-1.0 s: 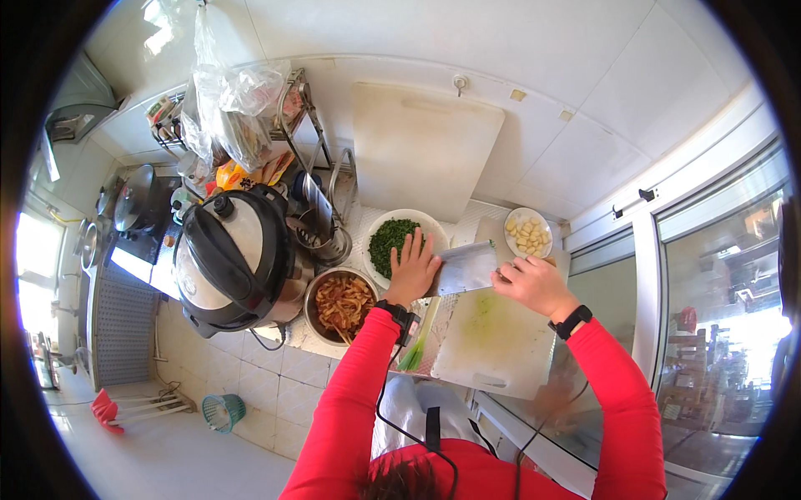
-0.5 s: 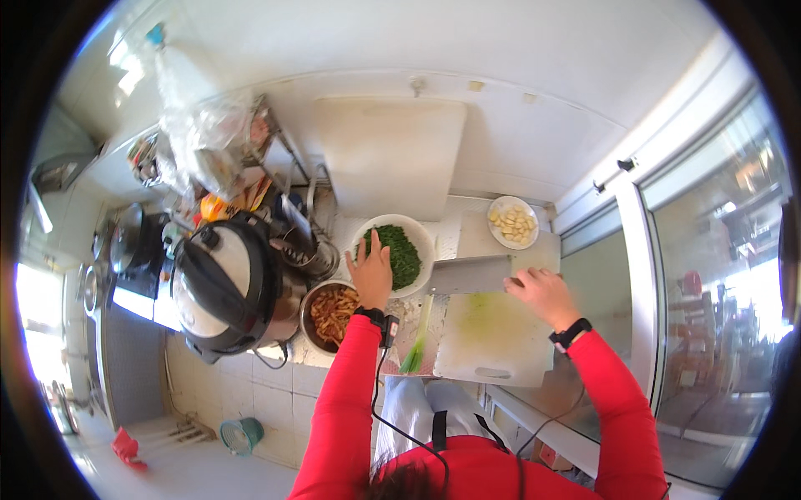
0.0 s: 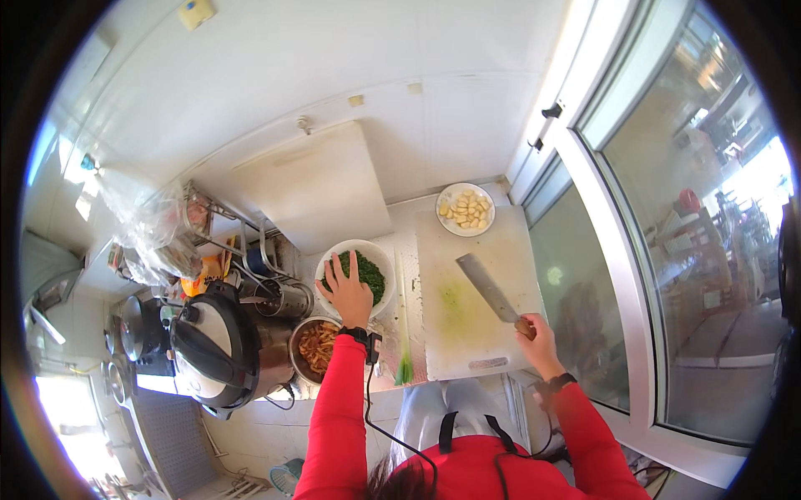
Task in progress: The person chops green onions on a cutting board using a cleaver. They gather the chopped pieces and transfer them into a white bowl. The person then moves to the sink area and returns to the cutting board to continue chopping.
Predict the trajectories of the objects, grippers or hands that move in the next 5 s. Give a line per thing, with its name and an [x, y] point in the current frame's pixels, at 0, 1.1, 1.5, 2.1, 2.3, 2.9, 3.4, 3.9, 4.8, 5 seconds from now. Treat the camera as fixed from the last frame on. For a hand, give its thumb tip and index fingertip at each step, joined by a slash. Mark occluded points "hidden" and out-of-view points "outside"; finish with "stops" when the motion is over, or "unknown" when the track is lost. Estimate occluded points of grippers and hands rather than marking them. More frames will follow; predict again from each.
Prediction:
steel cleaver: [488, 289] [498, 347] [518, 381] [546, 416] [543, 410] [528, 467] [201, 466] [148, 446] [124, 422] [126, 422]
white cutting board with green stain: [473, 295] [472, 290] [479, 325] [492, 370] [494, 375] [426, 417] [190, 468] [158, 464] [135, 440] [138, 441]
left hand: [358, 280]/[352, 254] [444, 226]/[442, 235] [432, 228]/[432, 233] [440, 406]/[428, 404] [443, 427]/[441, 413] [400, 480]/[411, 460] outside/[205, 498] [168, 486]/[169, 479] [140, 451]/[142, 447] [143, 450]/[145, 447]
right hand: [517, 330]/[522, 320] [470, 370]/[482, 374] [493, 405]/[507, 403] [522, 446]/[536, 435] [520, 445]/[533, 430] [496, 494]/[516, 474] [234, 497]/[221, 476] [165, 462]/[159, 453] [133, 432]/[131, 427] [135, 433]/[133, 428]

